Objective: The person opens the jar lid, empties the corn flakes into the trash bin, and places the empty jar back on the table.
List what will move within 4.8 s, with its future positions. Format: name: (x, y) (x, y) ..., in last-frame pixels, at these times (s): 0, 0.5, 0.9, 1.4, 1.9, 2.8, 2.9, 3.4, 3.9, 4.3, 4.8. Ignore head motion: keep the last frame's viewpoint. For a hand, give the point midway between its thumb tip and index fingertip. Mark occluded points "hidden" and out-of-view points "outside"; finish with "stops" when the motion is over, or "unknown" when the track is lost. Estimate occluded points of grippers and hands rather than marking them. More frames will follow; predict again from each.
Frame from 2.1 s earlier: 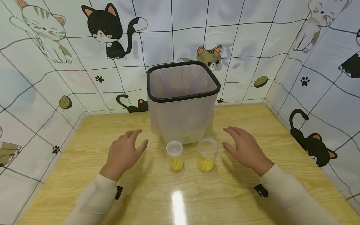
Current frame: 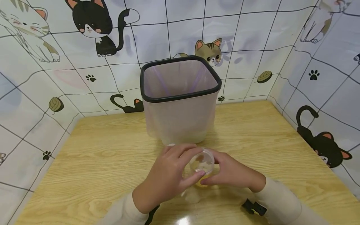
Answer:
wide clear jar of corn flakes: (202, 170) (201, 175) (201, 178) (201, 184) (201, 184) (202, 180) (201, 181) (201, 180) (201, 179) stops
clear round jar lid: (201, 161) (199, 167) (198, 167) (195, 173) (193, 173) (194, 172) (193, 172) (194, 171) (194, 170) stops
left hand: (206, 161) (209, 166) (208, 165) (209, 170) (207, 173) (205, 170) (205, 170) (205, 169) (203, 168) (203, 168) (202, 164)
right hand: (200, 168) (197, 174) (196, 174) (195, 183) (193, 185) (193, 185) (193, 185) (193, 185) (192, 180) (192, 178) (192, 174)

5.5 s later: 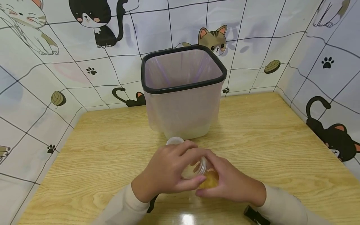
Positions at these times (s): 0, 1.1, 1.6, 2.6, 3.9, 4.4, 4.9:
wide clear jar of corn flakes: (205, 174) (205, 175) (205, 173) (206, 168) (206, 164) stops
clear round jar lid: (195, 167) (195, 168) (195, 164) (196, 160) (196, 157) stops
left hand: (210, 165) (207, 164) (207, 161) (206, 154) (206, 152) (203, 152) (202, 152)
right hand: (196, 177) (196, 179) (196, 172) (196, 164) (199, 161) stops

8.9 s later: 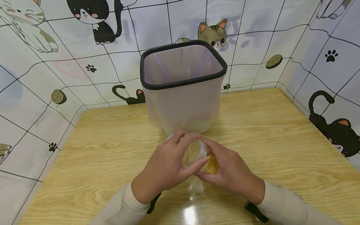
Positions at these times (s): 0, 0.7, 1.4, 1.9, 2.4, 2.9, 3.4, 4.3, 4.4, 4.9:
wide clear jar of corn flakes: (206, 159) (206, 159) (206, 157) (211, 147) (217, 138) (221, 134) (225, 131) stops
clear round jar lid: (194, 152) (192, 152) (185, 148) (187, 146) (188, 147) (193, 150) (195, 151) (196, 163) (196, 164) (197, 170)
left hand: (206, 148) (204, 148) (197, 140) (195, 143) (196, 143) (203, 144) (204, 146) (205, 162) (204, 164) (203, 173)
right hand: (199, 156) (198, 156) (199, 154) (206, 145) (213, 136) (217, 132) (221, 127) stops

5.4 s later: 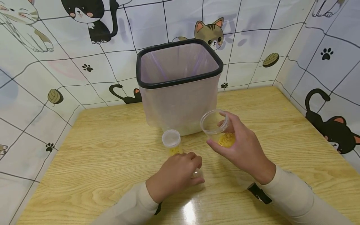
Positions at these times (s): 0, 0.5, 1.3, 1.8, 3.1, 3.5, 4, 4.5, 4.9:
wide clear jar of corn flakes: (220, 131) (219, 132) (215, 136) (217, 136) (221, 133) (221, 132) (221, 131) (237, 102) (243, 58)
clear round jar lid: (196, 174) (196, 177) (196, 181) (198, 181) (194, 182) stops
left hand: (201, 176) (200, 177) (201, 180) (203, 180) (196, 153) (156, 111) (144, 83) (147, 86) (148, 88)
right hand: (216, 127) (215, 128) (211, 132) (212, 132) (217, 129) (217, 129) (217, 127) (231, 98) (236, 52)

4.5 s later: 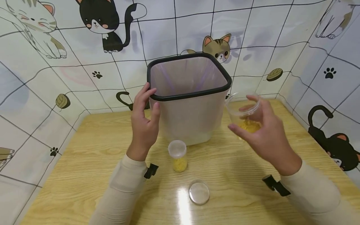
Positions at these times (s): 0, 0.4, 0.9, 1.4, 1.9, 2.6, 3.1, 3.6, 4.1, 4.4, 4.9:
wide clear jar of corn flakes: (245, 115) (252, 74) (225, 49) (202, 52) (194, 60) (193, 67) (194, 69) stops
right hand: (239, 111) (246, 69) (224, 51) (203, 52) (194, 61) (194, 67) (194, 68) stops

